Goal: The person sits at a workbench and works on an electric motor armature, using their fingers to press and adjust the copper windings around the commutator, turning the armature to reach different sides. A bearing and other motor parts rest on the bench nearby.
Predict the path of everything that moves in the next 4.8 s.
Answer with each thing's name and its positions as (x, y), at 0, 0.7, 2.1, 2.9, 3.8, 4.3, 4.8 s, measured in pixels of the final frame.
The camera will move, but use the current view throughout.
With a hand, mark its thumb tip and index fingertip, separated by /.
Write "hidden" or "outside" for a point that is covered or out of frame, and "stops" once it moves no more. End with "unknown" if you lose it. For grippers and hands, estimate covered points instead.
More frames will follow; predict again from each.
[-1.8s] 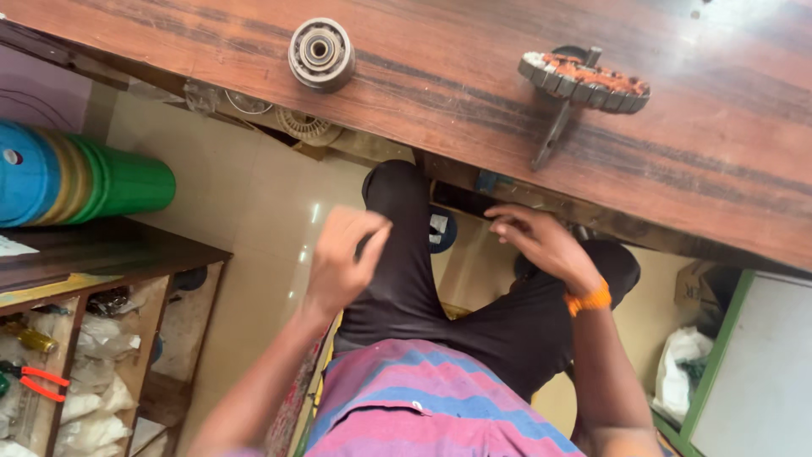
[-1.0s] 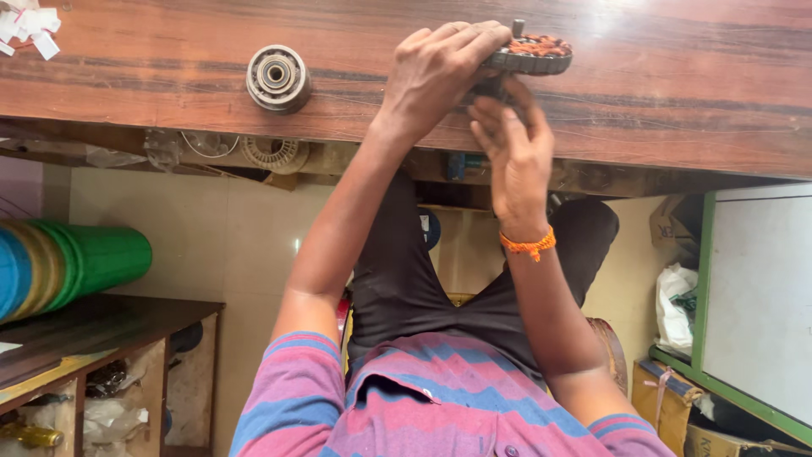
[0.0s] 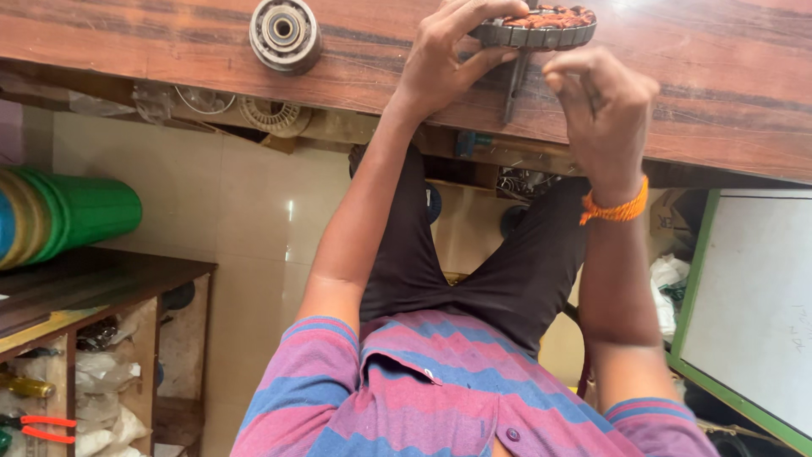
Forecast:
wooden armchair with woven seat: (605, 342) (605, 342) (605, 342) (605, 342) (605, 342) (605, 342) (589, 397)
left hand: (513, 53)/(519, 8) (520, 55)/(520, 5) (524, 21)/(531, 6) (510, 61)/(527, 7) (487, 61)/(488, 4) unknown
right hand: (550, 69)/(554, 71) (557, 0)/(558, 1) (507, 87)/(509, 91) (503, 94)/(505, 89) (486, 110)/(486, 103) (549, 197)/(546, 190) (606, 342)/(577, 345)

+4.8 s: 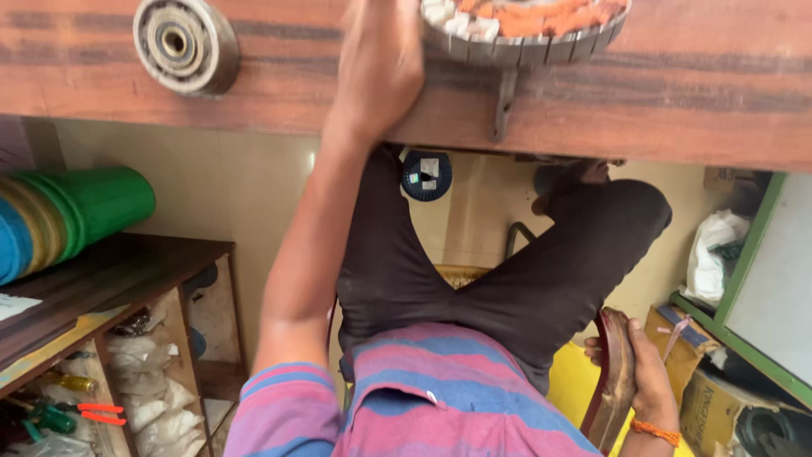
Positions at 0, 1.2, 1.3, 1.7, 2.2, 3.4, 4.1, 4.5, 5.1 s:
motor armature with copper windings: (523, 25) (523, 25) (523, 25) outside (551, 6) (542, 2) (542, 12) (546, 4) (531, 10)
wooden armchair with woven seat: (614, 374) (635, 348) stops
right hand: (637, 323)/(604, 322) (625, 59)/(609, 51) (549, 58)/(546, 44) (524, 79)/(521, 84) (585, 12)/(580, 15) (508, 61)/(514, 72) (512, 104)/(503, 90) (586, 27)/(586, 32) (567, 14)/(574, 3)

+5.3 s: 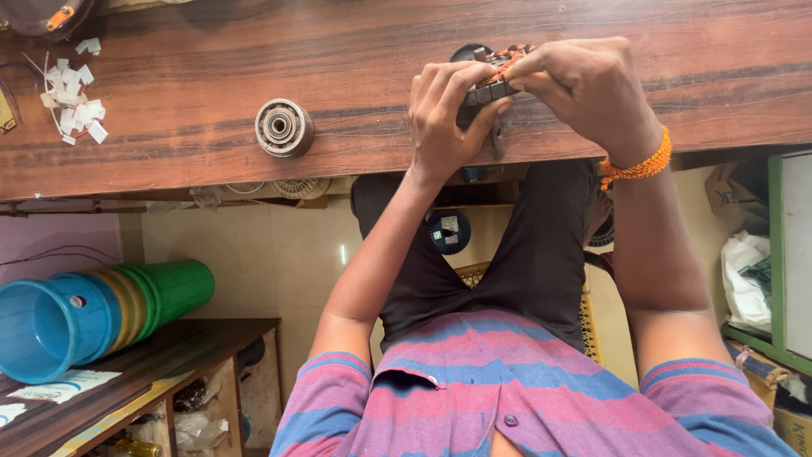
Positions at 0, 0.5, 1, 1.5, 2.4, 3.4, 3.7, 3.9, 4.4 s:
motor armature with copper windings: (495, 79) (506, 76) (494, 73) (495, 72) (495, 79) (497, 72) (503, 72) (506, 71) (509, 71)
left hand: (510, 100)/(490, 69) (503, 73)/(490, 56) (484, 72)/(489, 68) (495, 101)/(492, 62) (504, 100)/(492, 62) (486, 76)/(488, 73) (489, 94)/(491, 64) (516, 105)/(509, 55) (508, 97)/(502, 60)
right hand: (515, 76)/(517, 70) (508, 38)/(514, 39) (494, 90)/(503, 90) (503, 117)/(503, 116) (508, 46)/(506, 49) (482, 104)/(495, 106) (502, 112)/(512, 124) (519, 104)/(525, 111) (544, 82)/(543, 83)

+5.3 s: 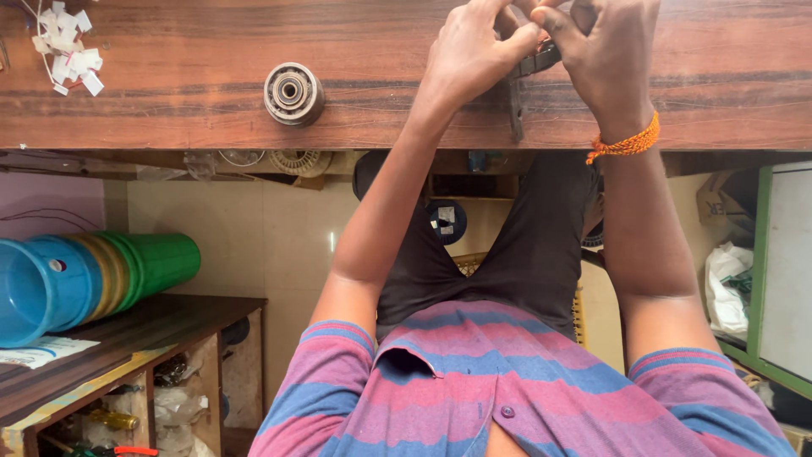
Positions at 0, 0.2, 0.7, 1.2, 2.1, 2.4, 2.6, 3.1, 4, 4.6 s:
motor armature with copper windings: (535, 53) (531, 56) (516, 59) (523, 58) (514, 62) (521, 59) (521, 56) (508, 57) stops
left hand: (537, 27)/(528, 16) (523, 33)/(526, 31) (504, 59)/(502, 54) (519, 85)/(526, 39) (512, 86)/(516, 44) (516, 86)/(522, 41) (524, 58)/(520, 24) (502, 42)/(504, 43) (518, 85)/(496, 52) (521, 77)/(501, 51)
right hand: (543, 10)/(545, 5) (540, 16)/(548, 14) (501, 93)/(509, 97) (526, 90)/(519, 93) (556, 61)/(553, 66) (546, 24)/(541, 19) (538, 10)/(545, 4) (512, 73)/(521, 75) (548, 90)/(548, 92) (531, 16)/(533, 19)

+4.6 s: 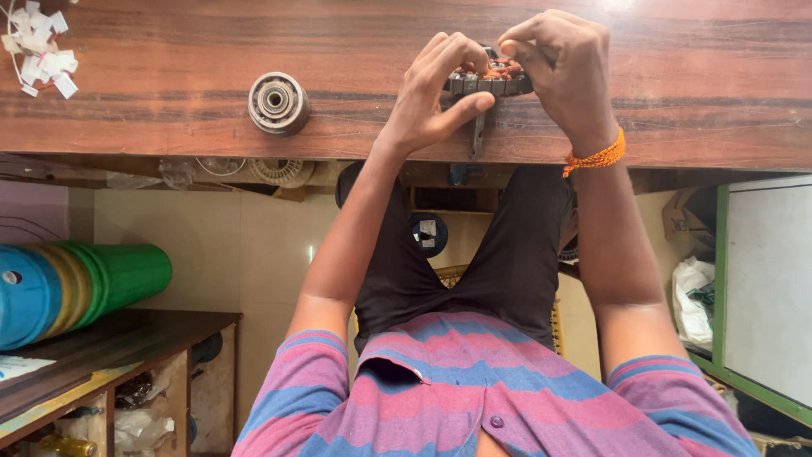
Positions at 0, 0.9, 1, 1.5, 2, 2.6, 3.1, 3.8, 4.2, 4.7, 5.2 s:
motor armature with copper windings: (490, 77) (496, 78) (501, 79) (505, 80) (503, 81) (503, 79) (497, 79) (508, 82) (506, 81) (513, 80) (498, 80)
left hand: (501, 95)/(482, 70) (486, 76)/(494, 67) (489, 90)/(496, 66) (504, 107)/(500, 69) (504, 106)/(501, 66) (507, 60)/(509, 50) (491, 71)/(495, 68) (503, 117)/(498, 67) (506, 107)/(498, 64) (521, 65)/(504, 50) (483, 79)/(486, 70)
right hand: (510, 38)/(512, 41) (483, 116)/(483, 118) (485, 123)/(483, 124) (540, 98)/(541, 100) (524, 59)/(526, 55) (518, 34)/(531, 36) (485, 110)/(494, 119) (519, 135)/(518, 129) (532, 81)/(534, 81) (521, 28)/(532, 27) (486, 103)/(499, 108)

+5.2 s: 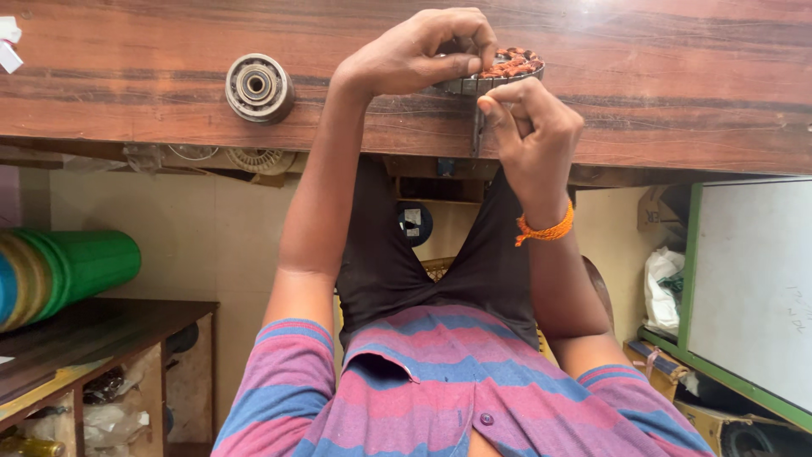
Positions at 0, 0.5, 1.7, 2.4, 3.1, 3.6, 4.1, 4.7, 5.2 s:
left hand: (479, 69)/(483, 59) (492, 101)/(492, 58) (516, 51)/(506, 39) (480, 72)/(484, 60) (504, 94)/(480, 63) (505, 89)/(482, 62) (517, 83)/(482, 67) (487, 40)/(485, 37) (468, 66)/(473, 61)
right hand: (483, 96)/(495, 101) (482, 114)/(487, 117) (522, 4)/(535, 4) (478, 102)/(481, 108) (535, 66)/(541, 72) (520, 46)/(526, 47) (513, 39)/(513, 38) (500, 20)/(509, 18) (484, 95)/(496, 104)

